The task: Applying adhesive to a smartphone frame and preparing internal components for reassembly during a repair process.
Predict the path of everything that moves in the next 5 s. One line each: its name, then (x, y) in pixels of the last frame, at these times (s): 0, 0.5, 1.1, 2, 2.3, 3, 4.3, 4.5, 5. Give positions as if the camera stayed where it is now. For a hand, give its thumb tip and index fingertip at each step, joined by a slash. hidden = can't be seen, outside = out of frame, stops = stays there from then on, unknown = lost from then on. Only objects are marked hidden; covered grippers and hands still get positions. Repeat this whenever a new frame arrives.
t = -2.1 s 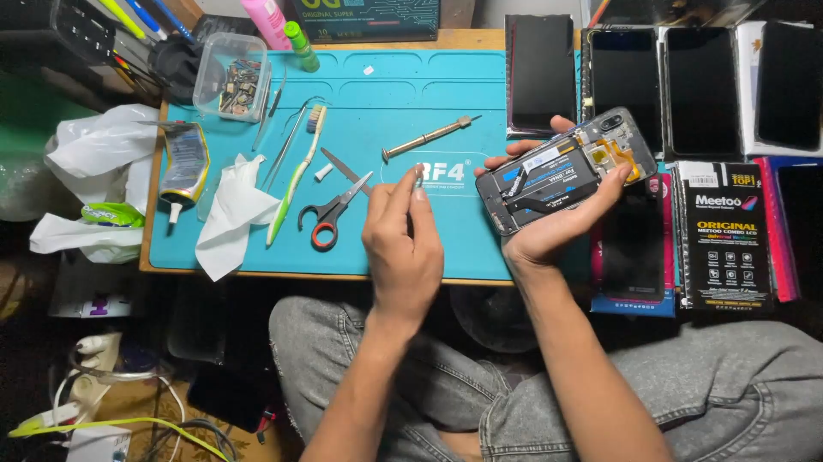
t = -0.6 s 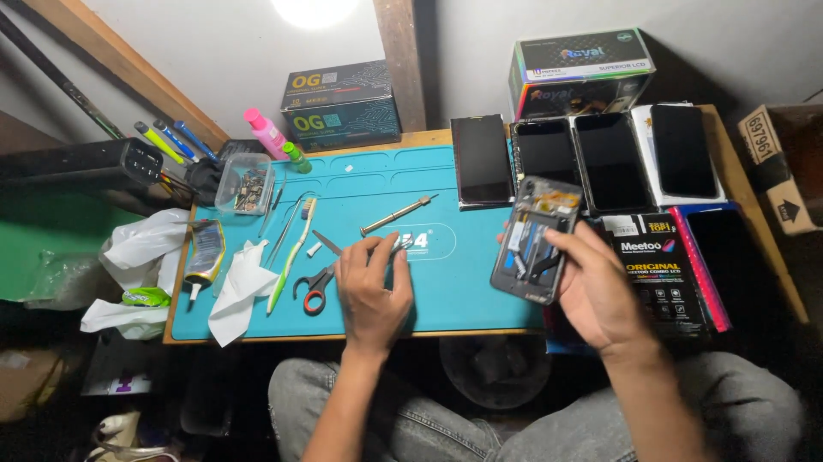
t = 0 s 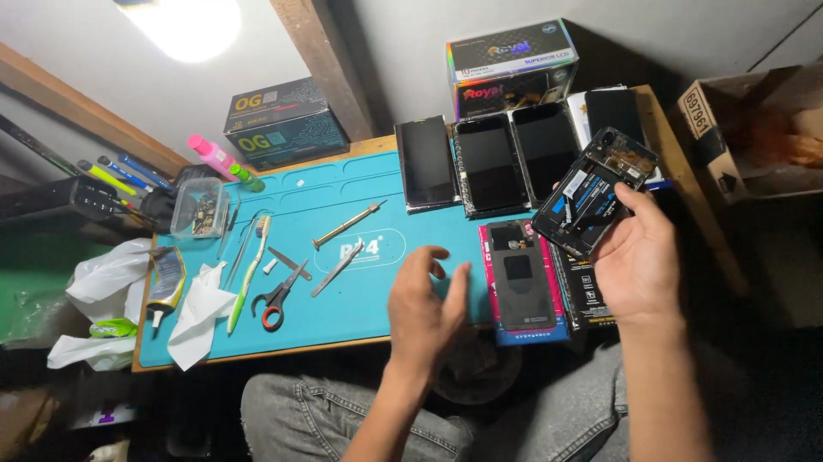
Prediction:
opened smartphone with exposed battery: (594, 193) (605, 191) (509, 246) (445, 255) (439, 257) (449, 257) (443, 258) (446, 258) (452, 255)
dark phone back cover: (521, 275) (507, 260) (422, 274) (401, 285) (397, 285) (403, 283) (412, 297) (410, 298) (412, 291)
left hand: (464, 268)/(446, 258) (533, 285)/(477, 236) (409, 279)/(405, 250) (386, 271)/(380, 252) (386, 261)/(378, 243) (392, 253)/(387, 241) (385, 264)/(376, 239) (379, 261)/(377, 238) (382, 262)/(350, 225)
right hand: (624, 193)/(604, 180) (638, 183)/(592, 163) (540, 218)/(488, 216) (406, 294)/(424, 267) (398, 294)/(417, 264) (405, 290)/(426, 260) (403, 303)/(422, 276) (407, 302)/(423, 277) (413, 293)/(430, 266)

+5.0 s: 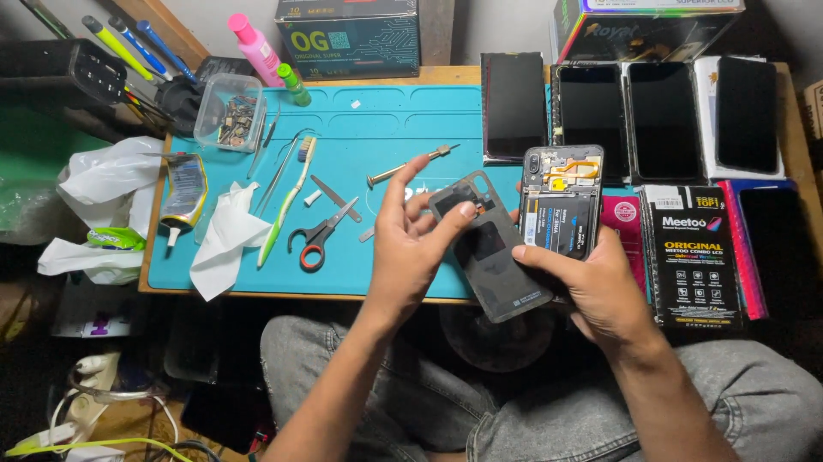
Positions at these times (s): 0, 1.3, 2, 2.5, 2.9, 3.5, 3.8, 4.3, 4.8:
opened smartphone with exposed battery: (559, 216) (560, 230) (565, 228) (566, 237) (583, 221) (593, 202) (585, 210) (579, 228) (576, 233)
dark phone back cover: (491, 248) (481, 234) (489, 228) (496, 227) (500, 229) (515, 233) (517, 236) (486, 220) (485, 228)
left hand: (474, 209)/(428, 156) (475, 217)/(482, 183) (480, 209)/(473, 153) (498, 201)/(504, 170) (492, 204)/(490, 172) (507, 217)/(499, 178) (524, 221)/(508, 181) (496, 199)/(506, 193) (506, 215)/(508, 200)
right hand: (501, 253)/(523, 223) (544, 248)/(542, 195) (556, 245)/(536, 184) (553, 257)/(537, 187) (590, 226)/(563, 210) (554, 248)/(555, 203) (535, 248)/(552, 221) (563, 221)/(554, 231) (587, 196)/(551, 213)

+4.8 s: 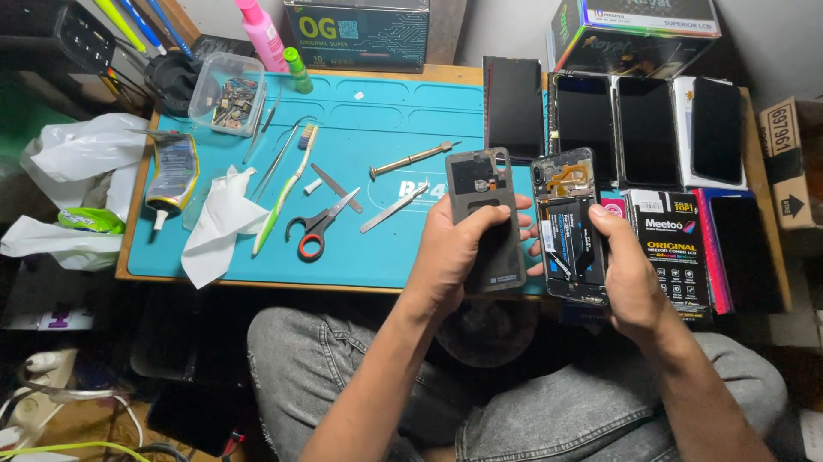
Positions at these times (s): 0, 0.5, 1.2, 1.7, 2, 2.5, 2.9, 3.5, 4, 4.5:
opened smartphone with exposed battery: (571, 228) (563, 234) (613, 241) (576, 240) (633, 257) (542, 241) (491, 227) (489, 236) stops
dark phone back cover: (486, 221) (485, 222) (496, 223) (467, 218) (496, 258) (447, 249) (419, 241) (409, 243) (427, 239) (427, 231)
pink and blue LCD box: (613, 212) (613, 212) (613, 212) (613, 212) (575, 251) (495, 236) (455, 230) (486, 236) stops
left hand: (508, 209)/(508, 195) (504, 205)/(517, 188) (521, 206)/(521, 176) (492, 199)/(488, 169) (527, 231)/(526, 221) (488, 223)/(475, 234) (453, 236)/(452, 248) (429, 231)/(427, 228) (436, 216)/(434, 213) (436, 205)/(433, 202)
right hand: (584, 192)/(545, 210) (577, 213)/(538, 233) (633, 224)/(603, 216) (589, 215)/(566, 217) (663, 244)/(638, 230) (555, 215)/(536, 215) (493, 213)/(494, 196) (495, 225)/(513, 205) (510, 213)/(505, 202) (494, 208)/(489, 202)

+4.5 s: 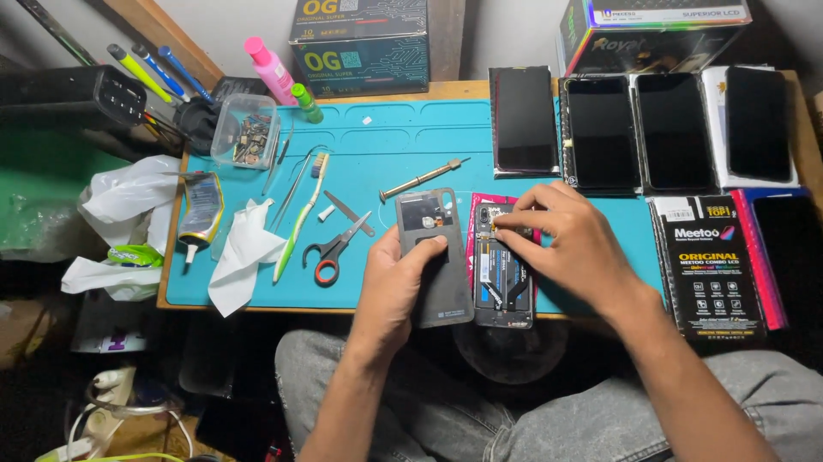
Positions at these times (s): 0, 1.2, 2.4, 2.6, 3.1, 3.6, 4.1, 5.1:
dark phone back cover: (435, 258) (612, 177) (438, 237) (436, 239) (437, 240) (439, 241) (440, 243) (423, 224)
left hand: (443, 232)/(440, 229) (545, 389)/(565, 412) (438, 238)/(437, 224) (435, 240)/(437, 228) (438, 241)/(440, 229) (439, 244)/(439, 231) (441, 245)/(443, 235) (432, 243)/(427, 216)
right hand: (506, 230)/(500, 225) (638, 185)/(628, 162) (528, 221)/(521, 213) (524, 220)/(514, 215) (533, 220)/(526, 215) (525, 217)/(523, 214) (509, 223)/(499, 212) (500, 217)/(494, 214)

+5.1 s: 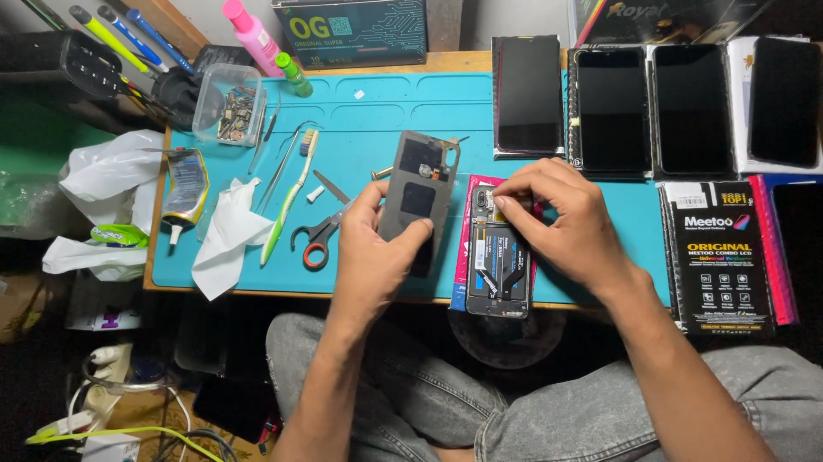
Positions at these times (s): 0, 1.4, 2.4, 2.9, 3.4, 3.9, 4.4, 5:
dark phone back cover: (417, 204) (461, 140) (470, 161) (484, 157) (484, 158) (477, 156) (473, 153) (470, 155)
left hand: (426, 225)/(422, 196) (447, 156)/(446, 112) (446, 175)/(456, 134) (464, 178)/(468, 134) (466, 179)/(467, 138) (474, 204)/(463, 144) (477, 200)/(459, 141) (465, 199)/(436, 132)
right hand: (502, 197)/(496, 194) (496, 197)/(499, 195) (501, 196)/(501, 187) (488, 209)/(488, 201) (489, 204)/(494, 198) stops

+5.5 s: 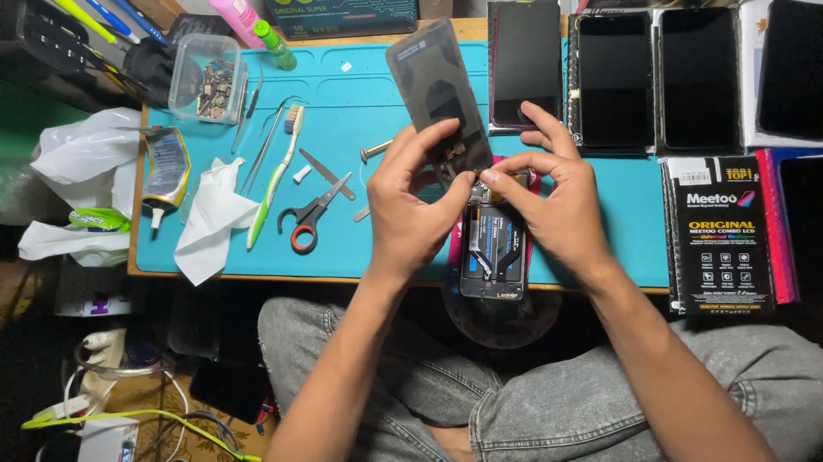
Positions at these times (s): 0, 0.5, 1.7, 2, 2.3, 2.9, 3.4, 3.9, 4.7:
dark phone back cover: (440, 103) (439, 113) (462, 112) stops
left hand: (464, 179)/(458, 125) (469, 177)/(457, 124) (454, 182)/(410, 98) (460, 179)/(441, 115) (456, 182)/(446, 122) (461, 181)/(453, 121) (470, 178)/(451, 124) (465, 176)/(451, 133) (461, 179)/(454, 134)

